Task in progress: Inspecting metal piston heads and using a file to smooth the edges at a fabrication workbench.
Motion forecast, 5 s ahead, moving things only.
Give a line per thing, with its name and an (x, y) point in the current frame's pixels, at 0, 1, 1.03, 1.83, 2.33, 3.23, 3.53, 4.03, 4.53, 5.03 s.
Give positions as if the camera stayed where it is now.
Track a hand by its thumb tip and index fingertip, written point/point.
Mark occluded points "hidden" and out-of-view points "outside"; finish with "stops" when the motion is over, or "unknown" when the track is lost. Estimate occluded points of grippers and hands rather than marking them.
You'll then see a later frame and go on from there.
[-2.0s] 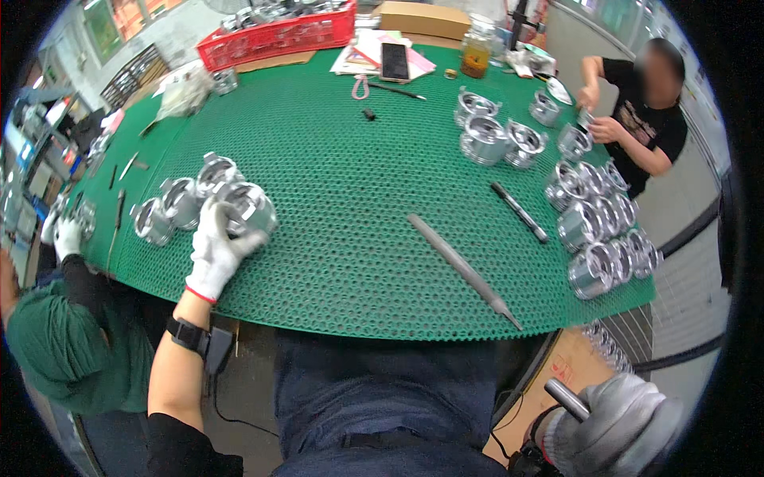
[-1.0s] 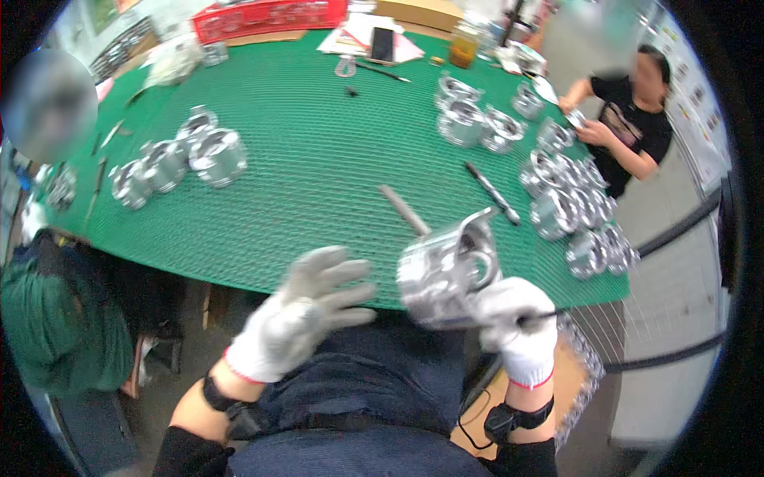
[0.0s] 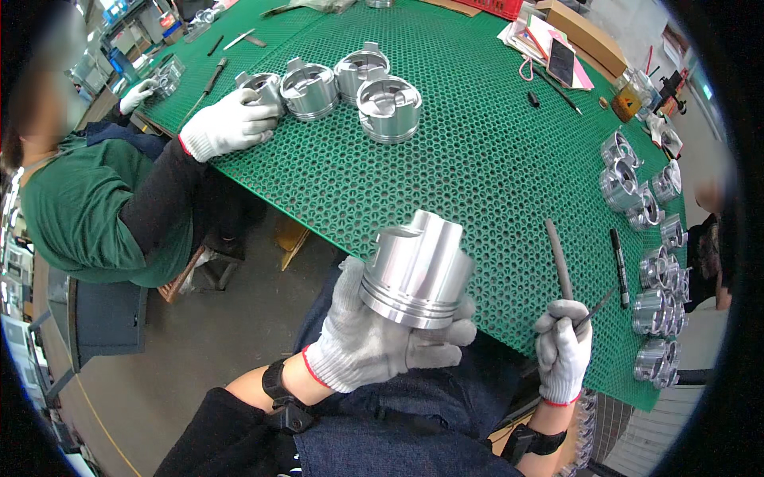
silver metal piston: (415, 274) (528, 388) (529, 388) (423, 343) (432, 371) (470, 361) (465, 371) (475, 398) (474, 379) (460, 344)
small thin metal file: (591, 314) (485, 436) (485, 436) (574, 373) (496, 395) (468, 406) (543, 321) (513, 404) (527, 357) (500, 364)
left hand: (344, 248)/(455, 265) (470, 428)/(503, 318) (470, 428)/(502, 315) (367, 306)/(463, 322) (374, 330)/(454, 348) (438, 416)/(473, 345) (421, 314)/(476, 344) (469, 421)/(478, 326) (442, 433)/(473, 367) (421, 421)/(449, 360)
right hand: (560, 317)/(555, 307) (556, 378)/(526, 340) (556, 379)/(527, 341) (588, 359)/(575, 309) (525, 411)/(515, 389) (472, 427)/(468, 395) (537, 349)/(539, 304) (522, 419)/(503, 392) (533, 368)/(513, 356) (507, 371)/(492, 357)

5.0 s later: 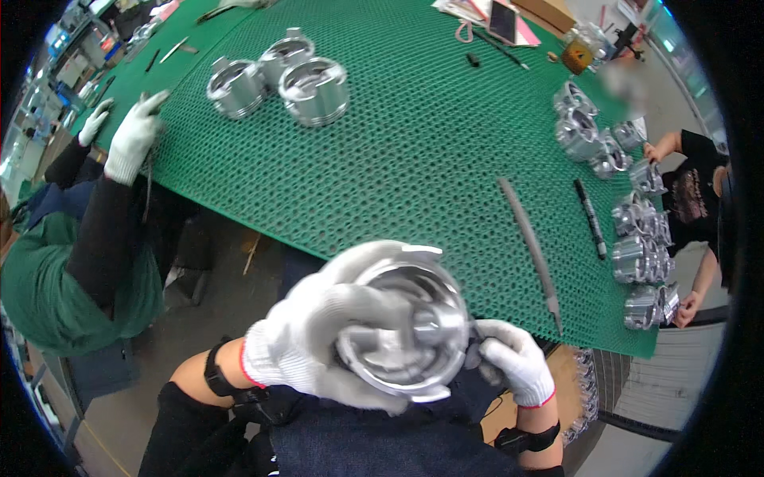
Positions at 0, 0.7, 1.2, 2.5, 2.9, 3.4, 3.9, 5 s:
silver metal piston: (403, 327) (264, 159) stops
silver metal piston: (633, 259) (628, 256) (508, 306) (428, 260) (486, 315) (404, 316) (403, 350) (424, 347)
small thin metal file: (475, 336) (630, 269) hidden (530, 290) (542, 273) (505, 314) (463, 352) (483, 344)
left hand: (386, 412)/(400, 344) (260, 195)/(212, 154) (449, 305)/(476, 228) (419, 337)/(370, 209) (420, 371)/(408, 235) (346, 269)/(429, 287) (345, 342)/(405, 302) (374, 317)/(435, 310)
right hand: (483, 343)/(465, 330) (622, 267)/(625, 257) (518, 364)/(513, 344) (488, 299)/(487, 271) (539, 305)/(481, 270) (622, 314)/(591, 258) (512, 367)/(491, 344) (527, 364)/(511, 342)

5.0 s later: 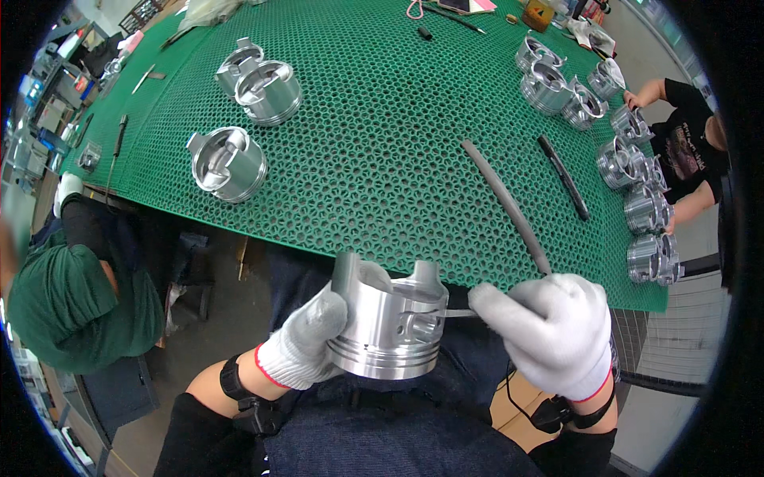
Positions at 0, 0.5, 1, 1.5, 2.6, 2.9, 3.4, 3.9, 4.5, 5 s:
silver metal piston: (387, 320) (376, 321) (242, 149) (230, 139) stops
silver metal piston: (645, 259) (645, 259) (645, 259) (645, 259) (645, 259) (645, 259) (646, 257) (626, 270) (371, 327) (367, 298)
small thin metal file: (460, 312) (486, 282) (474, 274) (458, 281) (475, 312) (455, 304) (644, 278) (647, 293) (548, 251) (551, 254)
left hand: (318, 289)/(404, 283) (378, 328)/(373, 316) (274, 183)/(235, 149) (372, 8)/outside (590, 83)/(593, 63) outside (259, 179)/(267, 163) (218, 229)/(247, 196) (278, 264)/(395, 253) (325, 245)/(395, 253)
right hand: (514, 331)/(489, 307) (501, 293)/(477, 291) (483, 291)/(465, 281) (396, 324)/(395, 261) (362, 329)/(378, 242) (354, 337)/(367, 228) (635, 270)/(645, 253) (637, 288)/(635, 276) (501, 263)/(495, 219) (511, 255)/(504, 229)

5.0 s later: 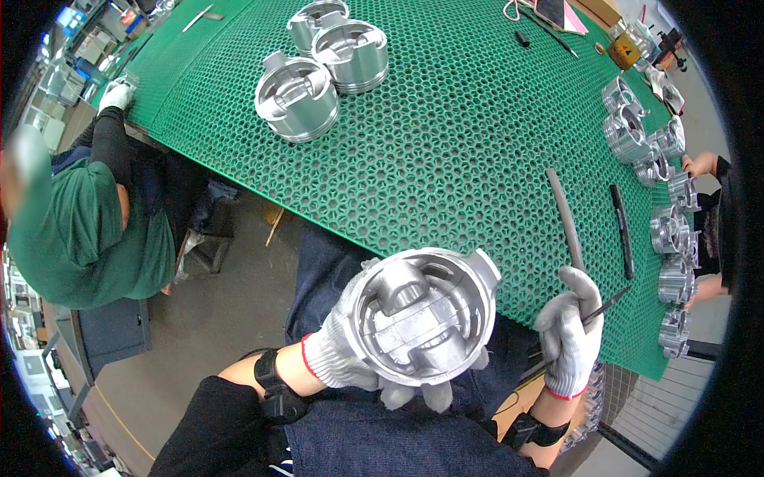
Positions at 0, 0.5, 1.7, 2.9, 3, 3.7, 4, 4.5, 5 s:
silver metal piston: (423, 316) (416, 358) (499, 313) (446, 375) (454, 381) (469, 393) (464, 364) (463, 395) (404, 322)
small thin metal file: (599, 310) (595, 319) (559, 322) (486, 372) (483, 374) (614, 342) (524, 358) (514, 387) (529, 321)
left hand: (392, 248)/(470, 280) (356, 272)/(458, 266) (444, 373)/(471, 236) (386, 344)/(451, 309) (404, 367)/(459, 307) (427, 349)/(477, 287) (403, 335)/(467, 329) (424, 436)/(489, 344) (324, 323)/(387, 257)
right hand: (565, 301)/(563, 270) (561, 308)/(557, 278) (508, 352)/(487, 307) (538, 388)/(523, 366) (536, 388)/(522, 367) (529, 373)/(517, 331) (561, 367)/(550, 332) (532, 394)/(497, 373) (538, 338)/(517, 318)

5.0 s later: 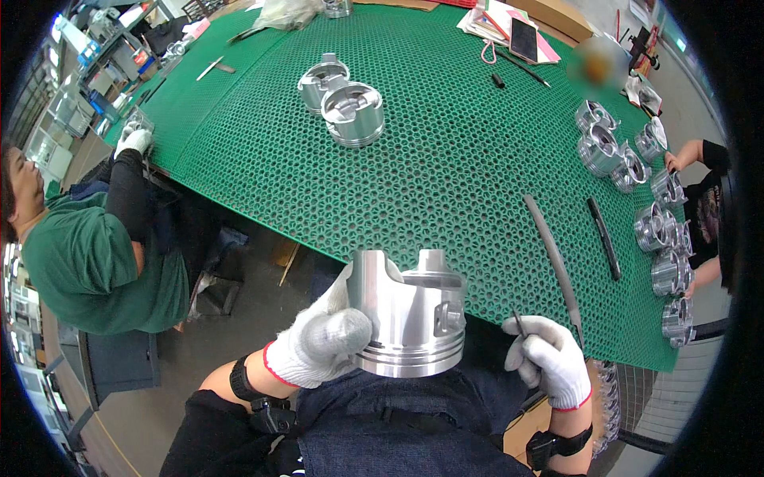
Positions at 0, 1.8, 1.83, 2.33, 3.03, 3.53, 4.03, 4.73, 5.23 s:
silver metal piston: (668, 273) (392, 298) (393, 296) (405, 255) (492, 331) (419, 333) (432, 349) (463, 413) (478, 420)
small thin metal file: (521, 327) (540, 275) (541, 275) (544, 281) (577, 293) (495, 346) (488, 379) (499, 353) (505, 337)
left hand: (347, 315)/(391, 277) (333, 254)/(396, 250) (338, 255)/(399, 251) (417, 312)/(365, 207) (427, 330)/(426, 231) (362, 291)/(444, 305) (405, 407)/(441, 305) (467, 352)/(475, 332) (452, 385)/(473, 379)
right hand: (529, 339)/(510, 326) (541, 284)/(529, 261) (542, 286)/(529, 263) (544, 291)/(529, 268) (559, 310)/(516, 280) (529, 355)/(517, 337) (511, 395)/(496, 369) (489, 367)/(472, 347) (482, 356)/(471, 333)

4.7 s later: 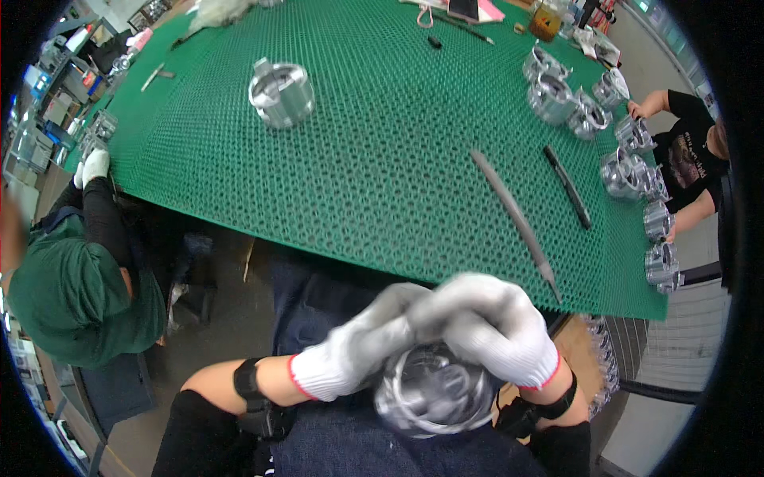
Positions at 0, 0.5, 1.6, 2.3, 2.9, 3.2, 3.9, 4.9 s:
silver metal piston: (432, 388) (456, 391) (379, 324) (384, 346) (204, 141) (212, 140) stops
silver metal piston: (661, 265) (661, 265) (661, 265) (661, 265) (661, 265) (657, 263) (377, 247) (437, 272)
small thin metal file: (462, 319) (468, 301) (464, 317) (466, 350) (648, 247) (634, 242) (554, 218) (527, 264)
left hand: (420, 322)/(433, 299) (419, 358)/(446, 349) (300, 289)/(390, 296) (382, 374)/(381, 330) (200, 156)/(178, 136) (276, 244)/(258, 193) (293, 214)/(414, 231) (415, 353)/(363, 180)
right hand: (446, 336)/(424, 315) (446, 324)/(431, 301) (520, 332)/(492, 307) (490, 364)/(457, 351) (638, 260)/(645, 249) (656, 275)/(663, 271) (516, 234)/(501, 204) (497, 293)/(453, 265)

